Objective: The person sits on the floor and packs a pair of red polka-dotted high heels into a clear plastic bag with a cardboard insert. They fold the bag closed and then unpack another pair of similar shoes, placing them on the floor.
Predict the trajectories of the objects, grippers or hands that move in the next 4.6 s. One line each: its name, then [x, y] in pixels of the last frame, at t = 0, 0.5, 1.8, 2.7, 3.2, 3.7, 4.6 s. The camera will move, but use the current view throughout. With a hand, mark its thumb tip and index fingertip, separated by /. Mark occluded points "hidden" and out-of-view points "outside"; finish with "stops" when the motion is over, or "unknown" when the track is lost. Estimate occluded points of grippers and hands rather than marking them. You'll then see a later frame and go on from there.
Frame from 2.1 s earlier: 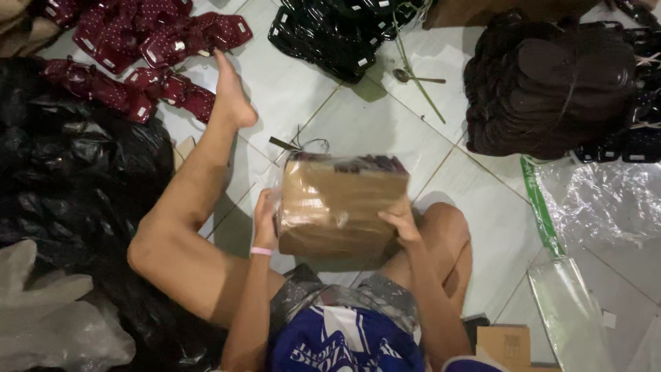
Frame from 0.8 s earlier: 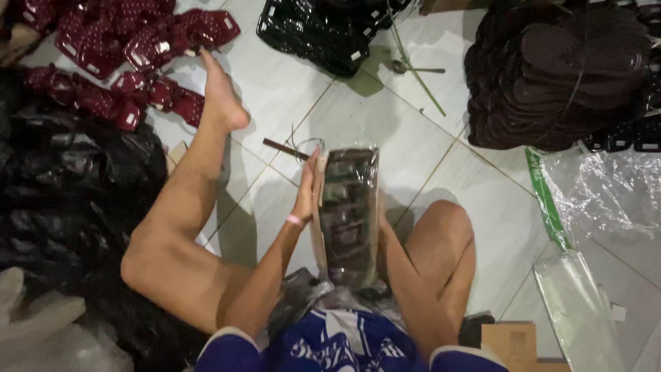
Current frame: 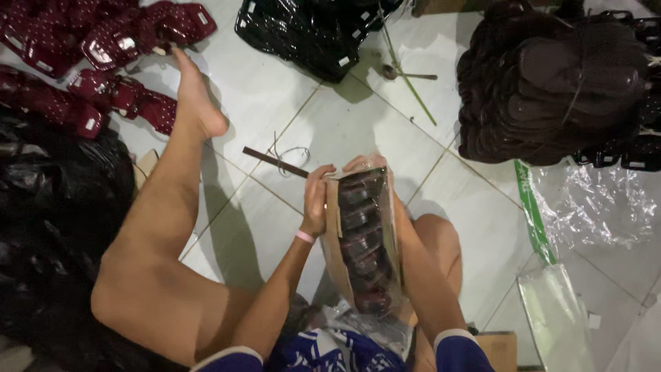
plastic-wrapped shoe package with cardboard: [362, 238] [386, 249] [381, 226] [492, 276] outside outside outside
left hand: [320, 181]/[332, 168] [364, 181]/[371, 167] [346, 197]/[346, 176] [469, 294]/[462, 220] outside outside [366, 233]/[370, 225]
right hand: [371, 153]/[346, 163] [408, 173]/[388, 164] [399, 204]/[379, 206] [516, 291]/[497, 270] outside outside outside

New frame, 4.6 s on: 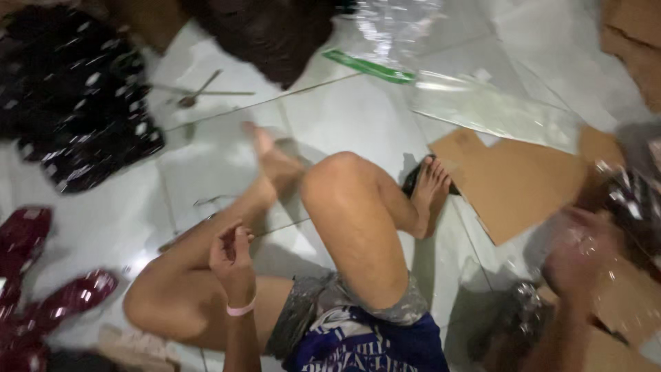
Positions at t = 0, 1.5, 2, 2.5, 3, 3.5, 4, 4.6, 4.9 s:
stack of clear plastic bags: [498, 112] hidden hidden [315, 158] [294, 164] [294, 166] [290, 198] [318, 170] [329, 131]
single clear plastic bag: hidden hidden hidden hidden hidden [218, 231] [221, 257] outside outside
left hand: [240, 236]/[240, 227] [197, 253]/[198, 245] [233, 248]/[232, 244] [280, 207]/[273, 194] [257, 228]/[256, 225] [259, 226]/[256, 225] [219, 263]/[218, 257] outside outside
right hand: [532, 221]/[539, 207] [353, 145]/[343, 133] [365, 147]/[357, 143] [301, 198]/[294, 201] [260, 239]/[250, 238] [259, 197]/[234, 184] [260, 175]/[262, 173] [315, 147]/[318, 140] [306, 135]/[300, 117]

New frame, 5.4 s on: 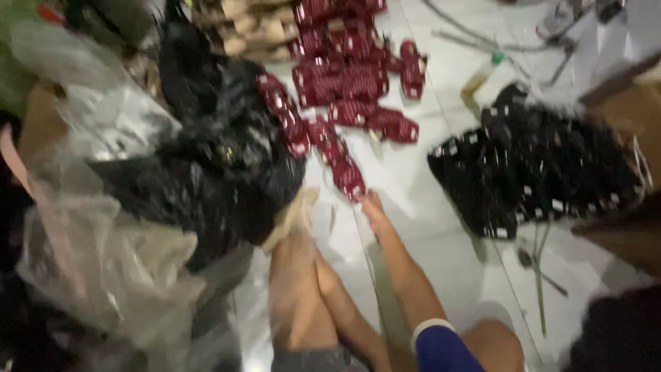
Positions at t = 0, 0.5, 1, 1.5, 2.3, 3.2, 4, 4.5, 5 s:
single clear plastic bag: [232, 310] [333, 285] outside stops
pair of red polka-dot heels: [337, 157] [358, 165] [380, 251] [396, 279] [388, 291] [417, 259] [457, 273] stops
pair of red polka-dot heels: [374, 120] [374, 120] [374, 120] [374, 120] [374, 120] [374, 120] [374, 120] [378, 137] [393, 130]
left hand: [186, 313]/[177, 309] [320, 241]/[317, 228] [364, 269]/[354, 237] [357, 293]/[396, 242] [352, 290]/[409, 244] [401, 265]/[382, 223] [381, 232]/[374, 221] [359, 139]/[343, 124] [380, 153]/[365, 136]
right hand: [355, 194]/[365, 188] [381, 199]/[377, 191] [452, 332]/[452, 314] [470, 364]/[478, 357] outside [444, 309]/[430, 318] [465, 322]/[481, 290] [486, 293]/[495, 282] [476, 290]/[490, 274]

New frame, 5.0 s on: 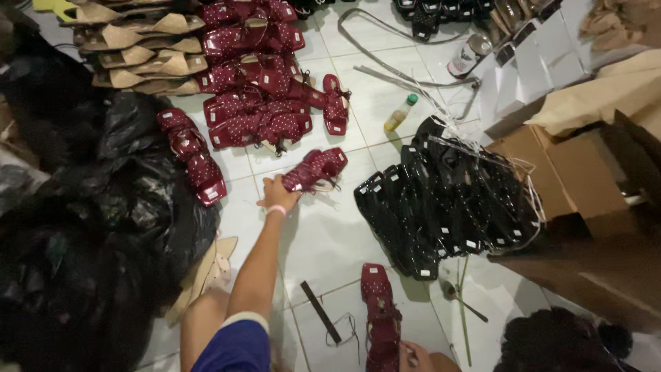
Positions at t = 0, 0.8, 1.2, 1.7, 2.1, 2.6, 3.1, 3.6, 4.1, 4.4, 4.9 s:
pair of red polka-dot heels: [312, 172] outside outside outside outside outside outside outside [397, 350] [412, 336] hidden
left hand: [299, 197]/[283, 178] [251, 344]/[228, 302] outside/[251, 317] outside/[257, 314] outside/[262, 329] outside/[262, 305] outside/[238, 321] outside/[243, 330] [319, 357]/[315, 325] [280, 275]/[264, 261] [295, 261]/[271, 246]
right hand: [401, 341]/[413, 322] outside/[375, 364] outside outside outside outside outside outside outside [383, 343]/[403, 325] [297, 188]/[298, 163]

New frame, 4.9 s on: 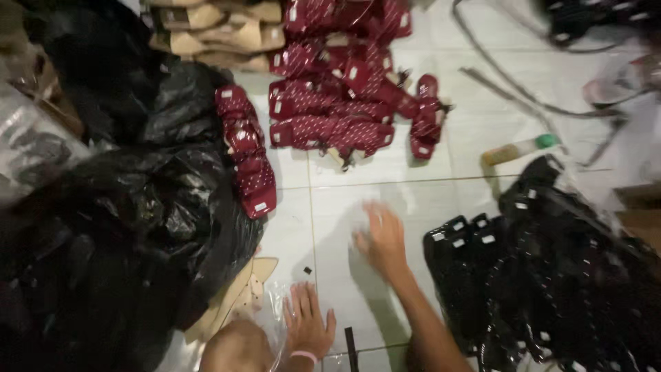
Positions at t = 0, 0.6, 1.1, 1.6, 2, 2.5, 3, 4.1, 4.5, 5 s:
pair of red polka-dot heels: [332, 135] [345, 202] [341, 357] outside [335, 362] outside outside outside [351, 340] [334, 339]
left hand: [330, 311]/[308, 285] [332, 307]/[312, 280] outside/[336, 351] outside outside outside outside outside outside outside
right hand: [357, 232]/[368, 204] [347, 211]/[351, 188] outside outside outside outside outside outside outside outside

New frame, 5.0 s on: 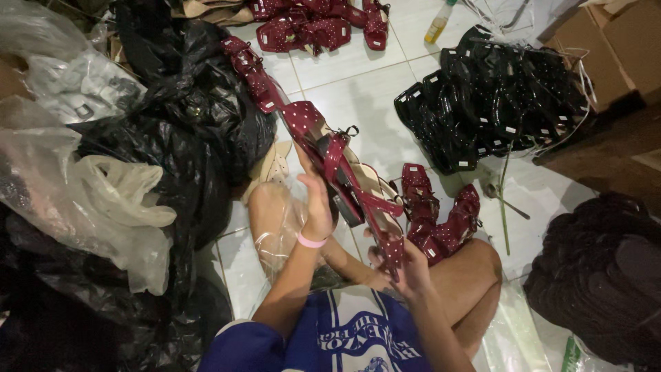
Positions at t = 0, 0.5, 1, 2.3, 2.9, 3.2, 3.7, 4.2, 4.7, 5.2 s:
pair of red polka-dot heels: [346, 178] [346, 178] [389, 215] hidden hidden [391, 238] stops
pair of red polka-dot heels: [362, 19] [362, 19] [362, 19] outside outside outside [344, 106] [315, 183] [318, 199] [370, 177]
left hand: [302, 177]/[305, 144] [338, 178]/[306, 144] [370, 207]/[362, 215] [345, 167]/[331, 156] [341, 165]/[328, 151] [342, 162]/[328, 148] [333, 169]/[329, 154] [340, 185]/[338, 140] [326, 187]/[342, 153] [328, 183]/[347, 163]
right hand: [397, 237]/[376, 228] [381, 263]/[385, 220] [372, 260]/[405, 226] [392, 52]/[395, 53] [374, 42]/[368, 40] [382, 114]/[374, 112] [396, 194]/[398, 182] [406, 233]/[411, 227] [413, 239]/[415, 239] [419, 233]/[417, 211]

